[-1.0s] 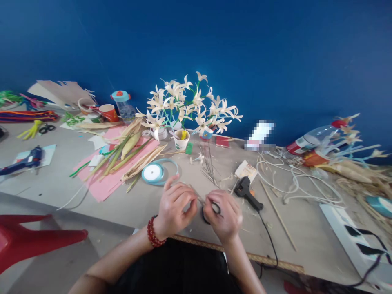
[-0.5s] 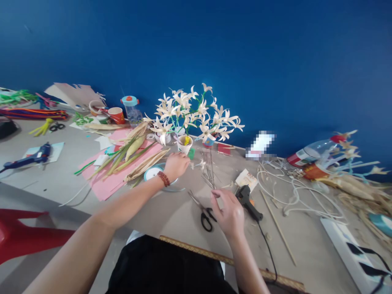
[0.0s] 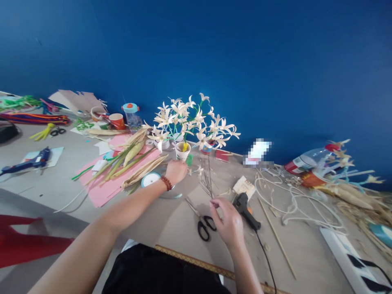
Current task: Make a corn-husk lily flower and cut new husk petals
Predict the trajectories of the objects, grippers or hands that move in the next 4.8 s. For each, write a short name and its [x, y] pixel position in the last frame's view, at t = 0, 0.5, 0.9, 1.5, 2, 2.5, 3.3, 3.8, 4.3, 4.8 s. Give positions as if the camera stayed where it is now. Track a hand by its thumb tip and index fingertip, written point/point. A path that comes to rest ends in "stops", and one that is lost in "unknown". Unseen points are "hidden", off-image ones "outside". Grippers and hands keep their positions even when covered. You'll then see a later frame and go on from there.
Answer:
black-handled scissors: [202, 222] [202, 222] [201, 221] [200, 213] [204, 219] [196, 208] [214, 209] stops
pale corn husk strip: hidden hidden hidden hidden hidden hidden hidden [273, 188] [213, 194] [209, 197]
small corn husk petal: [191, 181] [190, 171] stops
left hand: [187, 168]/[185, 170] [182, 171]/[182, 173] [147, 178]/[150, 178] [159, 194]/[163, 188] [165, 197]/[168, 198] [167, 199]/[171, 200] [165, 193]/[168, 193] [165, 193]/[168, 193] [200, 191]/[205, 191] [198, 197]/[199, 199]
right hand: [213, 205]/[211, 204] [216, 204]/[213, 204] [207, 214]/[206, 214] [201, 214]/[197, 210] [211, 204]/[207, 201] [196, 211]/[191, 206] [261, 183]/[263, 187] [275, 191]/[271, 189] [231, 194]/[221, 192] [224, 199]/[213, 196]

